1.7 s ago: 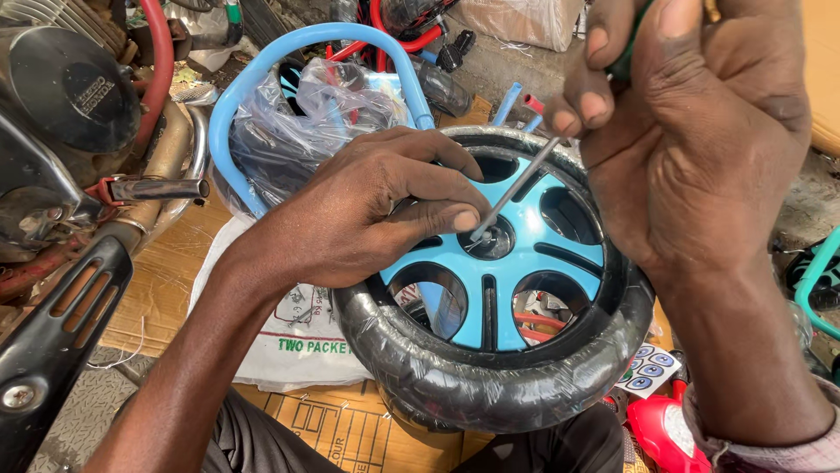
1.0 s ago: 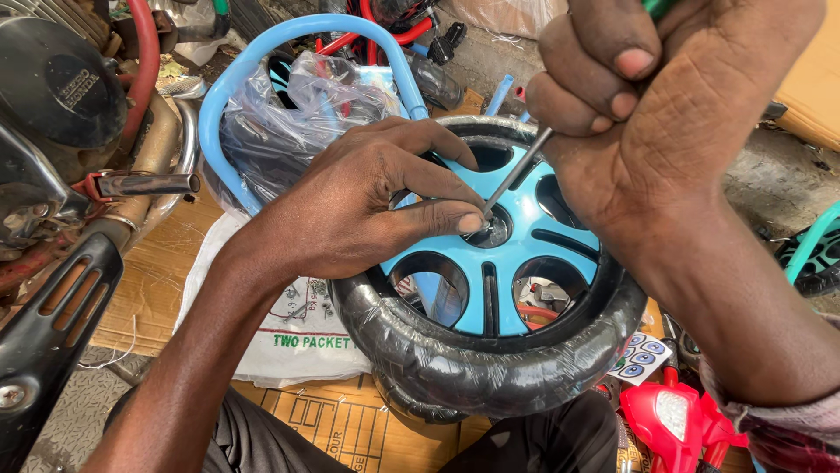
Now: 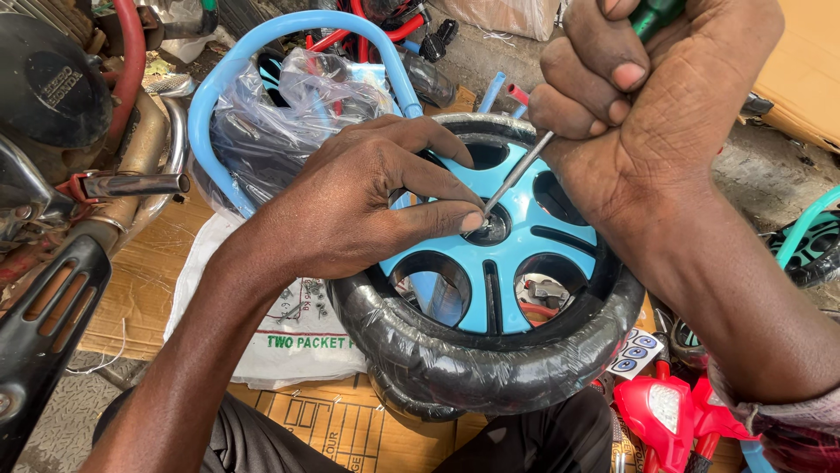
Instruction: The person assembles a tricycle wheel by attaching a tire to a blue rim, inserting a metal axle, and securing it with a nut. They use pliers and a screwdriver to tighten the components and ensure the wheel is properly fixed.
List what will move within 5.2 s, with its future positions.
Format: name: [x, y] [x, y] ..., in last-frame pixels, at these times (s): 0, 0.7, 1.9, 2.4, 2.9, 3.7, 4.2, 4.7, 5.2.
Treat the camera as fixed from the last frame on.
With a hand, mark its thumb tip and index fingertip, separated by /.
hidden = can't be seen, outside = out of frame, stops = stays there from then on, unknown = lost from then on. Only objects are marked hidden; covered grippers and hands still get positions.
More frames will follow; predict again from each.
black tricycle wheel with blue rim: [487, 248] [489, 252] [477, 241] [490, 243] [497, 233] [500, 239] [507, 244] [492, 232] [470, 246]
green-handled screwdriver: [588, 92] [583, 115] hidden hidden hidden hidden hidden hidden hidden
red-handled pliers: hidden hidden hidden hidden [769, 241] [567, 102] [518, 124] hidden hidden
left hand: [477, 229]/[473, 209] [477, 234]/[467, 212] [505, 229]/[469, 211] [513, 197]/[466, 210] [458, 212]/[463, 195] [505, 319]/[464, 221] [525, 311]/[477, 218] [475, 222]/[456, 205] [470, 239]/[481, 236]
right hand: outside/[644, 41] [624, 4]/[616, 97] [532, 332]/[534, 310] [506, 318]/[520, 323] [816, 205]/[773, 216] outside/[597, 21] [484, 37]/[469, 51] unknown

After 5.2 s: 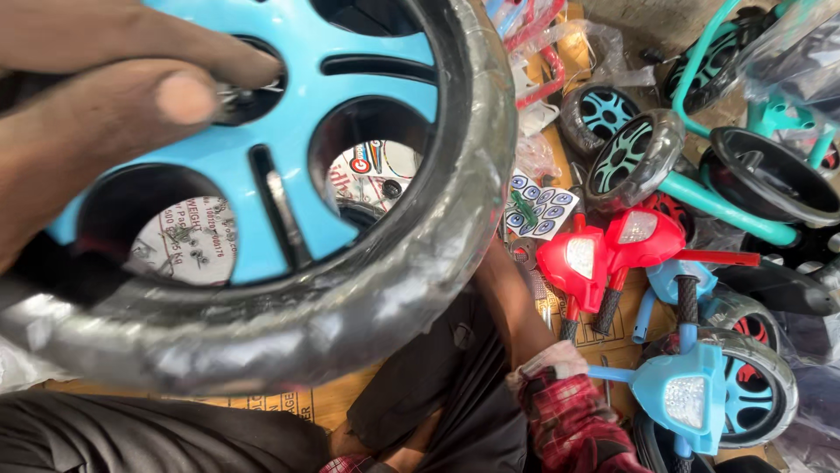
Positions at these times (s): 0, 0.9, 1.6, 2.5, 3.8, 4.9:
black tricycle wheel with blue rim: [243, 125] [282, 105] [313, 100] [319, 104] [315, 83] [308, 97]
green-handled screwdriver: hidden [572, 97] outside outside outside outside
left hand: [220, 112]/[272, 105] [206, 42]/[244, 37] [235, 27]/[269, 13] [261, 55]/[302, 5] [260, 65]/outside outside
right hand: [411, 207]/[428, 165] [537, 136]/[594, 57] outside outside outside unknown

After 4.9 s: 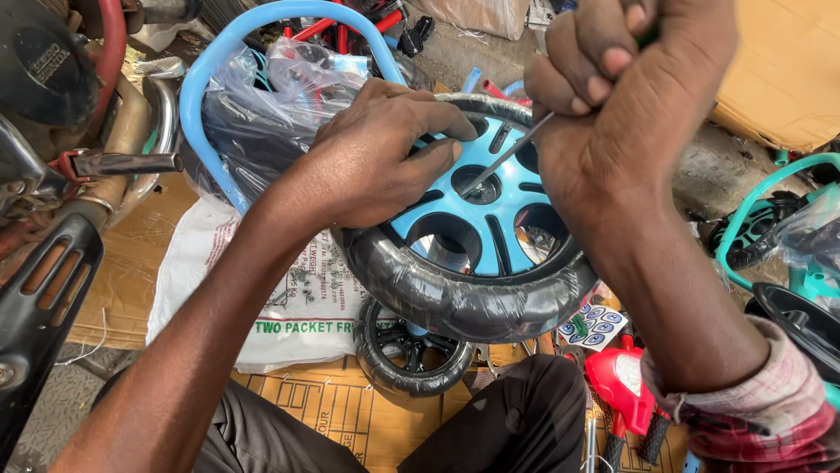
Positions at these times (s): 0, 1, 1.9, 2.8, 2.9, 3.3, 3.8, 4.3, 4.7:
green-handled screwdriver: [567, 102] [557, 107] [549, 99] [558, 100] [561, 101] [572, 108] [554, 90] [513, 97] [507, 103]
left hand: [452, 152]/[461, 134] [455, 159]/[458, 141] [458, 156]/[460, 144] [456, 161]/[461, 144] [459, 164]/[461, 146] [446, 203]/[456, 128] [450, 176]/[454, 130] [460, 164]/[457, 135] [454, 181]/[450, 128]
right hand: outside/[640, 57] outside/[619, 45] outside/[624, 76] outside/[558, 76] outside/[615, 77] outside/[635, 90] outside/[607, 33] outside/[530, 16] [506, 14]/[511, 44]

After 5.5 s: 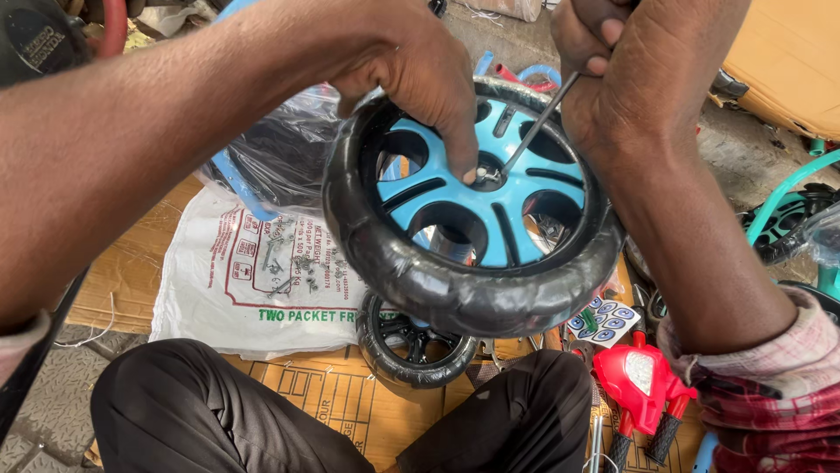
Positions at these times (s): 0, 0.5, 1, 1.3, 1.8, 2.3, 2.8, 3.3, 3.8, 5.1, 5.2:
black tricycle wheel with blue rim: [480, 197] [483, 196] [488, 191] [490, 192] [487, 189] [484, 186] [482, 189] [485, 188] [483, 189] [460, 178] [450, 185]
green-handled screwdriver: [580, 72] [584, 74] [610, 56] [661, 68] [667, 84] [609, 78] [646, 93] [613, 72] [621, 72] hidden hidden
left hand: [460, 187]/[438, 154] [467, 176]/[454, 163] [471, 169]/[451, 158] [474, 171]/[449, 162] [475, 161]/[445, 153] [460, 162]/[432, 158] [461, 159]/[436, 160] [466, 163]/[448, 153] [466, 164]/[445, 159] [444, 180]/[421, 149] [435, 189]/[414, 154]
right hand: outside/[641, 20] outside/[634, 36] outside/[703, 16] outside/[747, 44] outside/[758, 85] outside/[731, 18] outside/[752, 68] outside/[734, 46] outside/[743, 17] unknown

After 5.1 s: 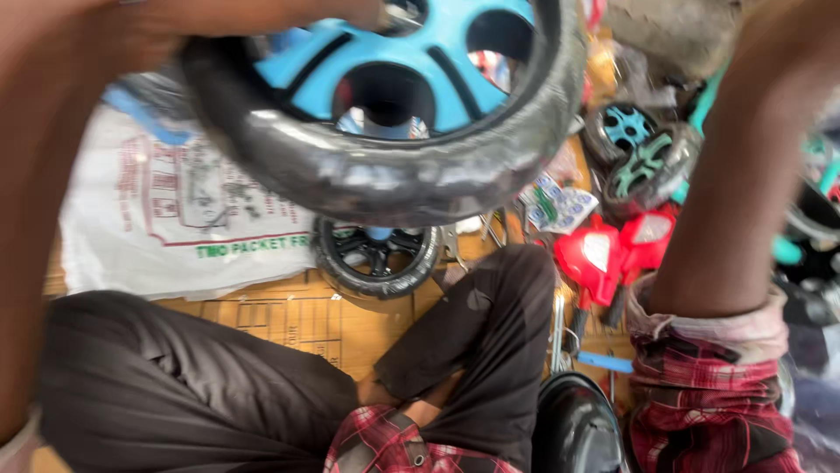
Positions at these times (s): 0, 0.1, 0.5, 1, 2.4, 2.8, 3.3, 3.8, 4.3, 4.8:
black tricycle wheel with blue rim: [387, 53] [376, 63] [342, 85] [400, 77] [426, 58] [431, 59] [433, 61] [433, 59] [425, 78] [421, 64]
left hand: [365, 54]/[333, 19] [357, 67]/[327, 27] [387, 77]/[356, 21] [354, 29]/outside outside outside outside outside outside outside

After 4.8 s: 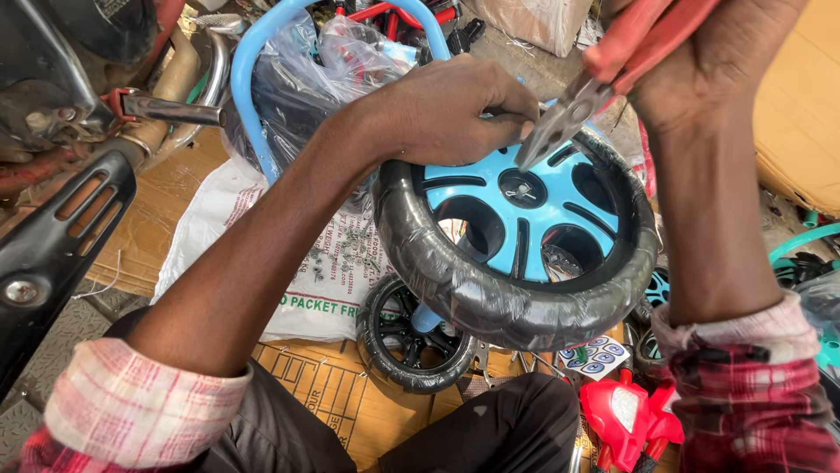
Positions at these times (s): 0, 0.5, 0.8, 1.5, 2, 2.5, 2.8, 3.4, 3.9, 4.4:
red-handled pliers: [614, 68] [604, 123] [610, 126] [625, 106] [660, 67] [613, 109] [617, 121] [621, 99] [606, 91] [605, 97]
left hand: [523, 128]/[529, 127] [518, 131]/[514, 137] [523, 129]/[521, 133] [516, 117]/[512, 123] [545, 104]/[506, 125] [562, 158]/[542, 143] [556, 162]/[542, 148] [568, 143]/[536, 141] [552, 179]/[526, 158] [539, 190]/[536, 157]
right hand: outside/[728, 3] outside/[718, 52] [811, 17]/[721, 106] outside/[704, 44] outside/[744, 17] [758, 66]/[702, 65] [757, 86]/[707, 68] outside/[772, 4] outside outside/[699, 66]

